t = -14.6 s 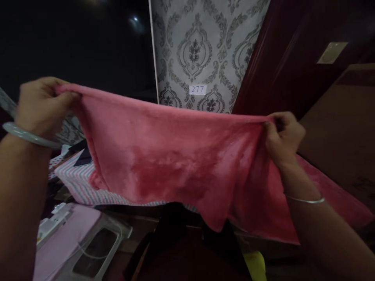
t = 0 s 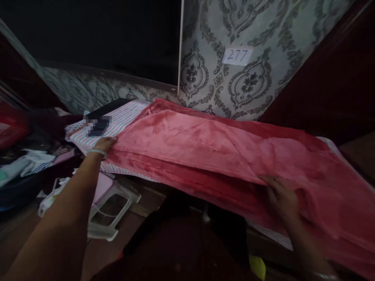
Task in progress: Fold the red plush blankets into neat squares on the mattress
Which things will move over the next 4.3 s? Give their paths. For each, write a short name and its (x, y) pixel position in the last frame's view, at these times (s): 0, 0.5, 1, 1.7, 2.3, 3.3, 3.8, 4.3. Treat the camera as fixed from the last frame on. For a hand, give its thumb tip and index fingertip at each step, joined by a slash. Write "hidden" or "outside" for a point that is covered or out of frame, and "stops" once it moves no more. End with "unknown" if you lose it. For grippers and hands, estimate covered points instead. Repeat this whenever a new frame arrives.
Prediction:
red plush blanket: (240, 164) (226, 163) (223, 164) (229, 162) (229, 162) (218, 157) stops
left hand: (117, 139)/(116, 143) (121, 138)/(117, 143) (120, 142)/(115, 144) (156, 165)/(158, 158) (151, 164)/(158, 163) (118, 151)/(119, 147) (115, 146)/(115, 143) (113, 149)/(115, 146)
right hand: (267, 184)/(256, 176) (259, 197)/(252, 189) (265, 204)/(257, 199) (236, 189)/(228, 178) (235, 191)/(225, 183) (248, 199)/(239, 190) unknown

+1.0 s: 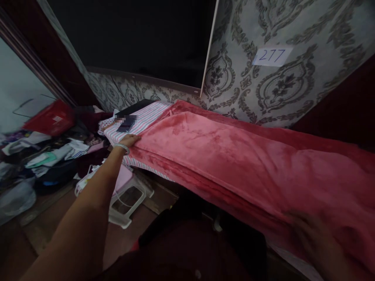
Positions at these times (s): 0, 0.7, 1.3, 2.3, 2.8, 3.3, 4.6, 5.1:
red plush blanket: (246, 172) (253, 170) (253, 169) (240, 163) (243, 164) (241, 165) (231, 152) (222, 146)
left hand: (143, 137)/(138, 139) (174, 163)/(177, 157) (169, 161)/(175, 161) (141, 145)/(142, 142) (139, 141)/(139, 138) (137, 143)/(139, 141) (159, 149)/(158, 140) (161, 117)/(161, 121)
right hand: (296, 225)/(285, 217) (259, 202)/(249, 187) (257, 203)/(246, 193) (273, 215)/(262, 203) unknown

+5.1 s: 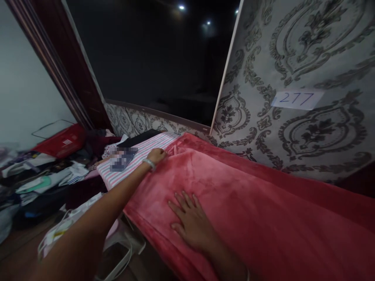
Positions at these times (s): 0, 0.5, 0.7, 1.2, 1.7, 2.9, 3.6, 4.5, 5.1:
red plush blanket: (246, 211) (241, 204) (243, 205) (244, 212) (243, 212) (235, 205) (229, 199) (229, 213) (252, 237)
right hand: (171, 225)/(167, 201) (172, 225)/(167, 200) (171, 224)/(167, 200) (173, 219)/(169, 198) (172, 218)/(169, 198) (225, 165)/(226, 162) (202, 166)/(201, 158) (197, 171)/(197, 163) (215, 274)/(205, 252)

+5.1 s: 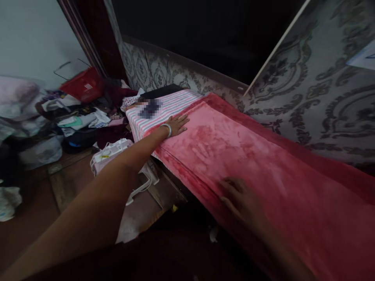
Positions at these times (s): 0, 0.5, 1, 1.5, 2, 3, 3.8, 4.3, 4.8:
red plush blanket: (258, 180) (274, 193) (296, 214) (294, 214) (286, 200) (273, 187) (288, 202) (290, 208) (296, 216)
left hand: (186, 128)/(189, 119) (188, 160)/(193, 149) (195, 174)/(203, 169) (191, 174)/(199, 171) (208, 169)/(208, 151) (199, 162)/(200, 150) (164, 132)/(163, 126) (162, 126)/(160, 126) (165, 124)/(162, 122)
right hand: (224, 193)/(217, 182) (237, 207)/(226, 199) (241, 213)/(234, 199) (243, 217)/(232, 204) (236, 200)/(236, 183) (235, 201)/(234, 184) (233, 199)/(233, 182) stops

